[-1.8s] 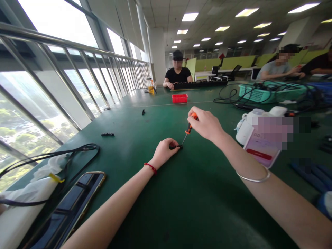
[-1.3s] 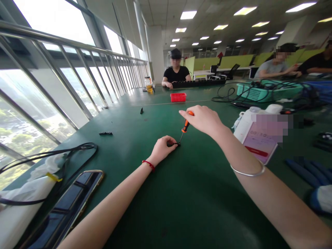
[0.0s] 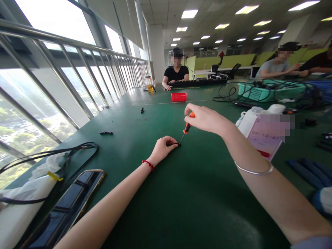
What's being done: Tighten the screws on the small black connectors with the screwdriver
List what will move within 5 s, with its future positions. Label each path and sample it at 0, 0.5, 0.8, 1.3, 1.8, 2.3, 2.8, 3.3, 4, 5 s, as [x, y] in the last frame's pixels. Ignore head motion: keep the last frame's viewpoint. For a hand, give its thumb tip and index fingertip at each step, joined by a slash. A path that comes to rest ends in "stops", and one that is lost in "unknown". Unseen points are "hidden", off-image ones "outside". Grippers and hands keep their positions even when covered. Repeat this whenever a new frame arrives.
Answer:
right hand: [186, 117]/[187, 119] [184, 118]/[188, 121] [184, 122]/[187, 119] [185, 117]/[188, 123] [183, 119]/[187, 121] [184, 120]/[186, 122] [183, 121]/[184, 124] [180, 123]/[181, 127] stops

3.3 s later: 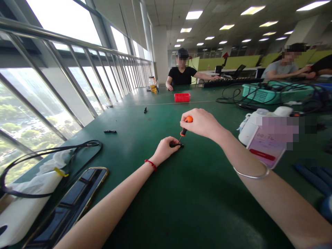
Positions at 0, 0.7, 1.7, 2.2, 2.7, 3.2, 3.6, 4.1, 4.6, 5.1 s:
right hand: [183, 124]/[183, 128] [183, 124]/[184, 128] [183, 124]/[184, 128] [183, 124]/[184, 128] [183, 124]/[184, 128] [182, 128]/[182, 123] [180, 126]/[181, 122] [177, 122]/[184, 127] [179, 126]/[180, 121] [176, 123]/[182, 127]

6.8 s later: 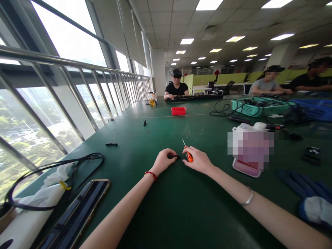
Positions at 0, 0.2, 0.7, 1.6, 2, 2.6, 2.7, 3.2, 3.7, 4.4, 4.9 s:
small black connector: [174, 156] [174, 156] [175, 156] [177, 159] [177, 159] [176, 160] [176, 160] [177, 160] [176, 162] [174, 159] [150, 154]
left hand: [176, 158]/[176, 157] [176, 158]/[177, 157] [178, 157]/[177, 156] [176, 162]/[176, 161] [177, 163]/[178, 162] [177, 163]/[179, 163] [177, 163]/[178, 163] [177, 164]/[178, 164] [179, 166]/[180, 166] [175, 162]/[175, 163] [152, 157]/[151, 158]
right hand: [185, 159]/[184, 154] [181, 159]/[181, 157] [182, 160]/[181, 158] [181, 161]/[180, 160] [186, 154]/[184, 150] [187, 154]/[188, 151] [187, 154]/[187, 151] [188, 155]/[186, 153] [187, 158]/[182, 153] stops

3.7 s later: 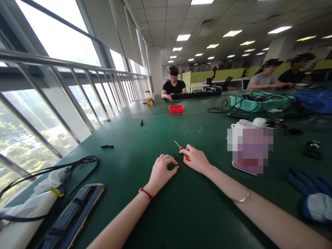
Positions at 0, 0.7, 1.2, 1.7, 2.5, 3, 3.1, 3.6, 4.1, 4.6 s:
small black connector: [173, 163] [171, 160] [146, 155] [112, 169] stops
left hand: [176, 167]/[177, 166] [172, 163]/[172, 164] [148, 158]/[147, 159] unknown

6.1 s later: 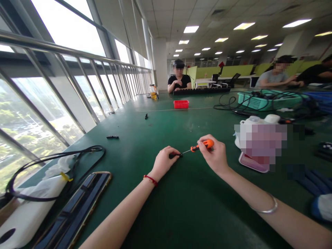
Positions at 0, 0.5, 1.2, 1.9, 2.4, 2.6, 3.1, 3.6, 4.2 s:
orange and black screwdriver: [199, 147] [198, 146] [188, 135] [191, 133] stops
right hand: [199, 143]/[200, 147] [197, 141]/[199, 146] [184, 125]/[190, 134] [190, 126]/[193, 130] [191, 120]/[193, 131] [192, 125]/[192, 127] [192, 123]/[192, 129] [189, 122]/[190, 133] [192, 124]/[191, 129]

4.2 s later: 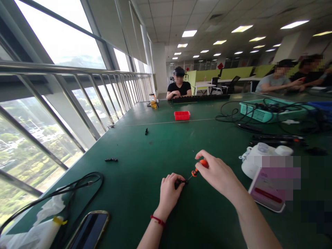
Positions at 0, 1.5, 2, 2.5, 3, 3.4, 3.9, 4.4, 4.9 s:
orange and black screwdriver: [197, 171] [195, 171] [196, 174] [194, 172] [189, 173] [189, 171] [190, 173] [189, 172] [188, 169]
right hand: [198, 161]/[197, 164] [197, 163]/[196, 164] [196, 162]/[194, 169] [193, 162]/[196, 173] [189, 166]/[190, 175] [189, 169]/[189, 169] [187, 164]/[190, 173] [189, 164]/[190, 167] [188, 164]/[189, 162]

